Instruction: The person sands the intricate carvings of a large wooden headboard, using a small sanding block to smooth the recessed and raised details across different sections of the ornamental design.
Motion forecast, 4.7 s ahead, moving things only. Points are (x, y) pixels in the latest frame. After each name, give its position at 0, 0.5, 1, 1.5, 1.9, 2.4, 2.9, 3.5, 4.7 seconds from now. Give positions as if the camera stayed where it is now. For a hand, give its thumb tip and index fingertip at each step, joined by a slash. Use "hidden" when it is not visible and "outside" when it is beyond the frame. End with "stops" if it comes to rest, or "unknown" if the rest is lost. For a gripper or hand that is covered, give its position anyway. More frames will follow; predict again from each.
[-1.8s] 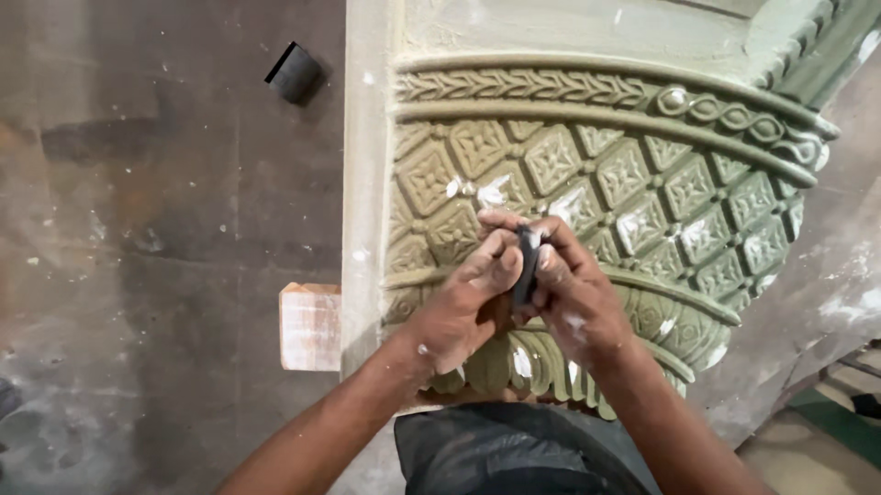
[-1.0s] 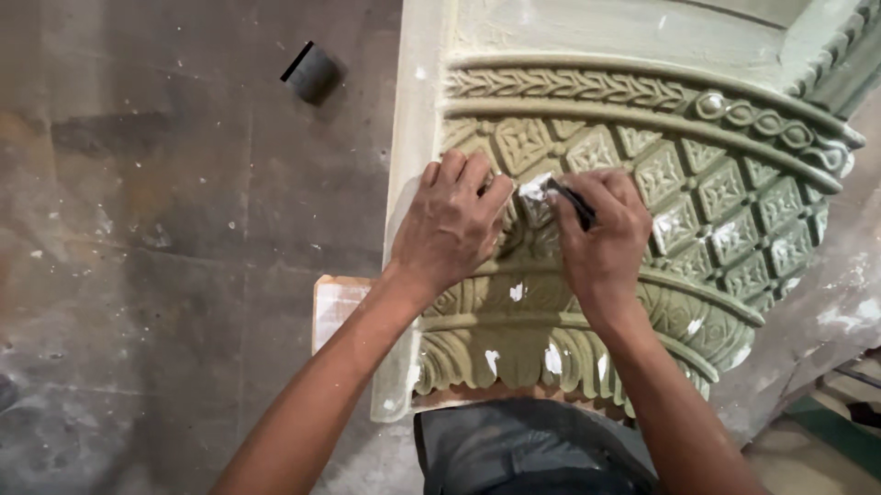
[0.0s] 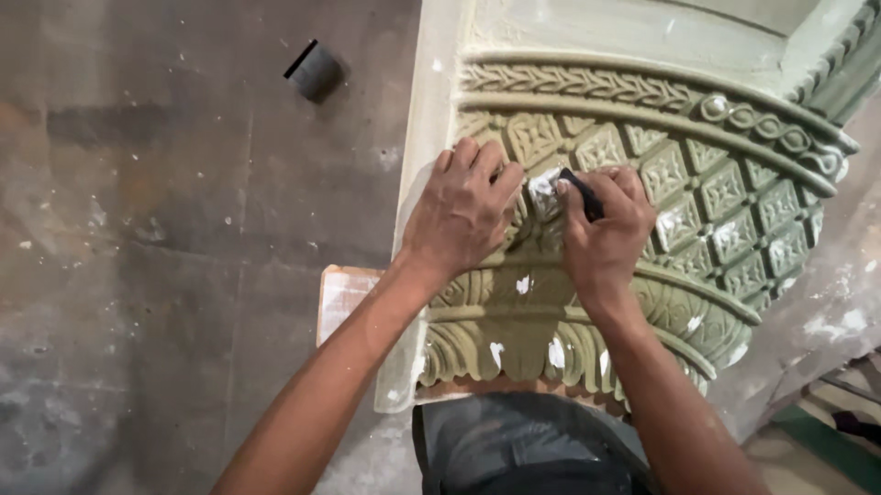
left hand: (507, 199)/(511, 179) (507, 200)/(512, 178) (510, 202)/(516, 178) (504, 195)/(506, 181) (510, 203)/(511, 188) (508, 196)/(509, 186) (505, 196)/(509, 180) (503, 195)/(513, 179) (631, 281)/(633, 253)
right hand: (566, 189)/(576, 181) (563, 187)/(576, 186) (568, 189)/(574, 175) (572, 199)/(574, 184) (573, 196)/(576, 182) (560, 197)/(570, 191) (562, 198)/(570, 190) (559, 199)/(565, 186) outside

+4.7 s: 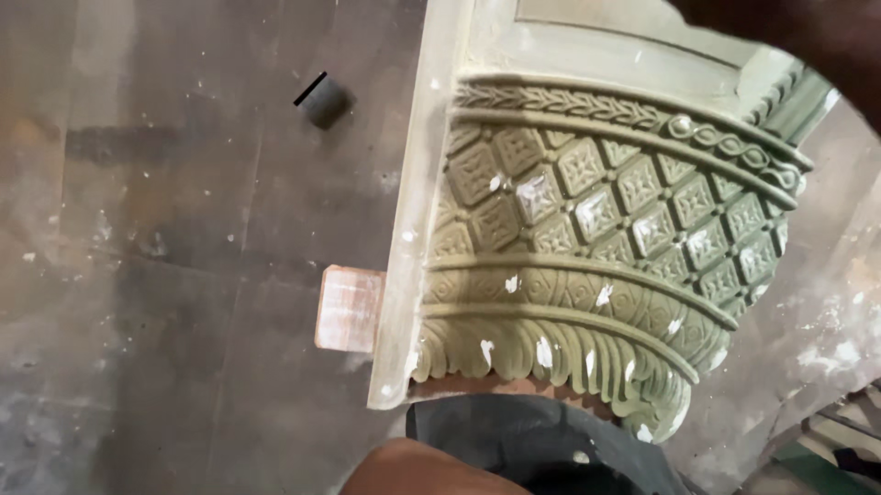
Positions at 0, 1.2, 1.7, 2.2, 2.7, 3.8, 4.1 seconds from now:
folded black sandpaper: hidden (606, 73) (624, 95) (598, 170) (580, 168) (581, 169) (574, 166)
left hand: (611, 302)/(612, 278) (653, 347)/(651, 294) (674, 373)/(684, 305) (499, 183)/(508, 173) stops
right hand: (645, 24)/(652, 6) (644, 75)/(622, 62) (634, 105)/(605, 97) (575, 171)/(584, 162) (570, 160)/(578, 157) (561, 163)/(572, 158) (564, 163)/(568, 152)

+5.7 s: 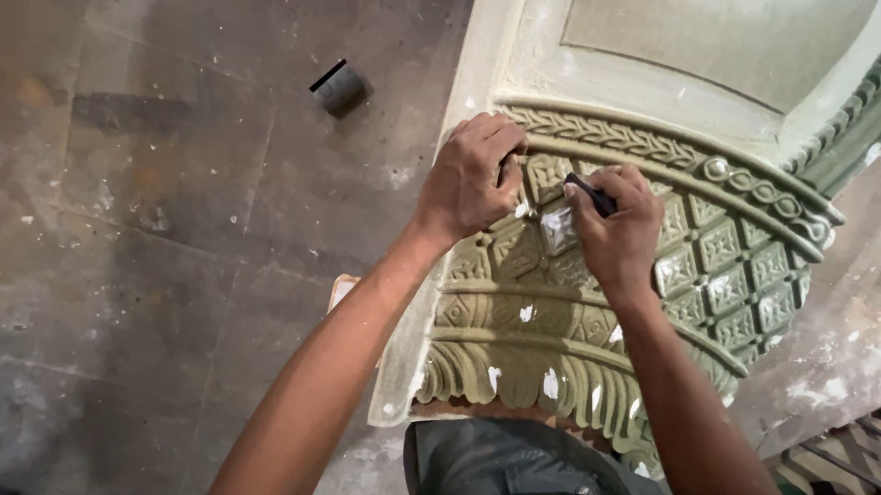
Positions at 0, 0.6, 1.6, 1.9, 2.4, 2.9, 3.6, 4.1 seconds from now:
folded black sandpaper: (593, 194) (567, 207) (577, 206) (556, 195) (556, 207) (549, 178) (557, 160) (556, 160)
right hand: (573, 190)/(585, 185) (561, 192)/(569, 196) (560, 199)/(570, 200) (547, 190)/(554, 180) (543, 188)/(549, 181) (541, 176)/(548, 173) (553, 151)/(563, 152) (546, 153)/(557, 152)

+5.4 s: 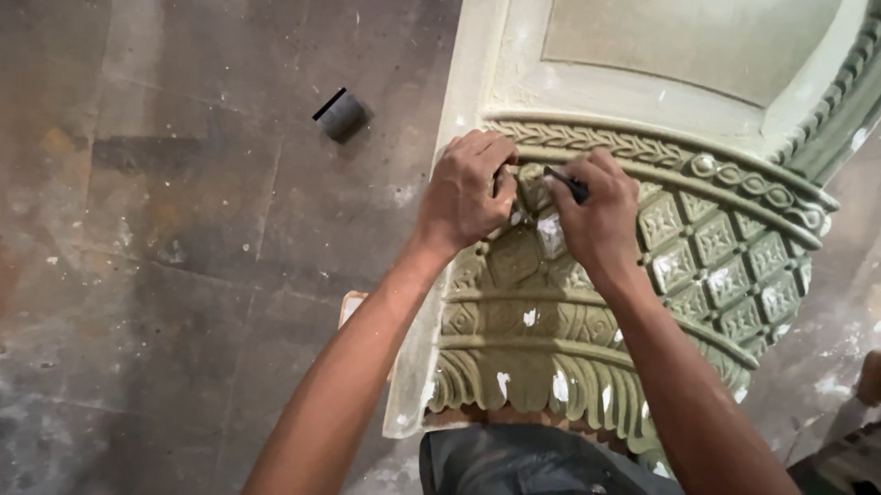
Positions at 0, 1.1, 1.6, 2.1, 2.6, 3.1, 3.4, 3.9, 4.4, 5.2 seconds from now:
folded black sandpaper: (570, 186) (554, 198) (558, 195) (576, 188) (565, 198) (572, 180) (574, 180) (554, 196) (546, 187) (581, 187)
left hand: (506, 173)/(509, 158) (507, 168)/(509, 154) (505, 167)/(508, 149) (501, 168)/(507, 152) (506, 168)/(511, 147) (506, 169)/(511, 149) (506, 169)/(511, 148) (505, 171)/(508, 155) (498, 171)/(501, 157) (492, 163)/(501, 140)
right hand: (554, 179)/(568, 172) (546, 190)/(560, 193) (544, 187)/(556, 191) (553, 185)/(563, 187) (548, 184)/(559, 178) (553, 180)/(562, 176) (553, 181)/(564, 176) (542, 186)/(556, 185) (534, 181)/(544, 180) (556, 184)/(560, 171)

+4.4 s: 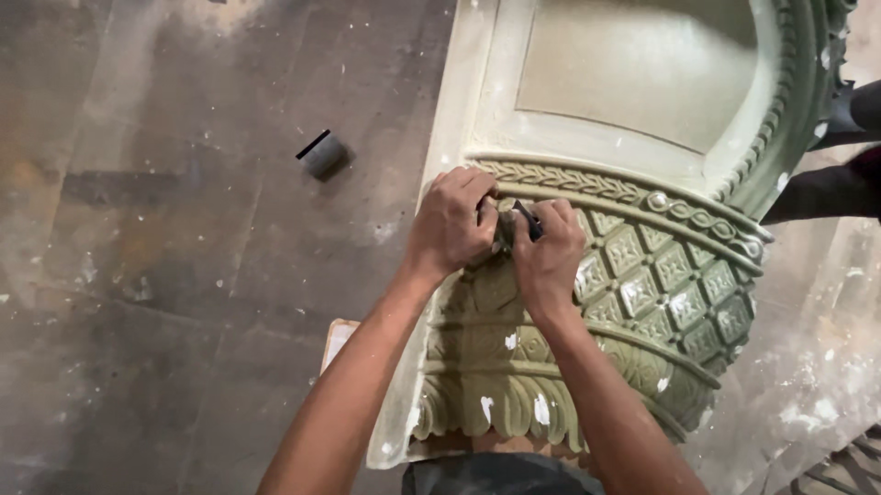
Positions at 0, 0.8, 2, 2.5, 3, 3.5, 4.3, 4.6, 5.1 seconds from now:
folded black sandpaper: (530, 220) (561, 220) (531, 200) (502, 214) (509, 207) (499, 211) (502, 197) (495, 198) (499, 190)
left hand: (488, 205)/(491, 193) (482, 197)/(490, 178) (439, 200)/(455, 176) (436, 216)/(432, 177) (435, 211)/(425, 177) stops
right hand: (519, 215)/(528, 214) (538, 218)/(541, 206) (511, 198)/(520, 191) (487, 205)/(499, 202) (493, 200)/(503, 202) (487, 202)/(496, 202) (487, 194)/(491, 185) (485, 195)/(484, 187) (482, 193)/(493, 186)

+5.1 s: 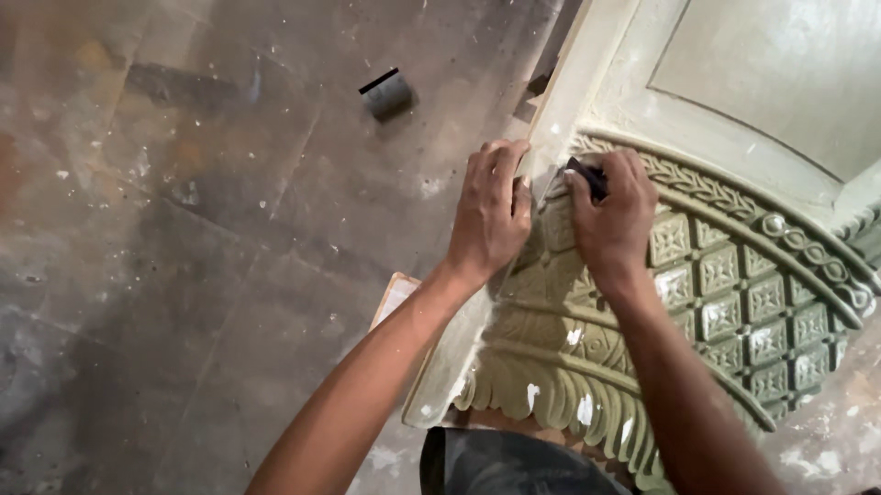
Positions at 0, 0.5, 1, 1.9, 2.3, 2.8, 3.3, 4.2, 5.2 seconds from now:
folded black sandpaper: (588, 177) (591, 197) (603, 227) (603, 227) (604, 249) (604, 239) (607, 252) (600, 251) (576, 246)
right hand: (567, 177)/(582, 171) (577, 194)/(589, 191) (586, 221)/(599, 219) (589, 227)/(599, 227) (586, 230)/(596, 227) (588, 227)/(597, 224) (587, 243)/(596, 239) (585, 243)/(592, 234) (577, 250)/(575, 241)

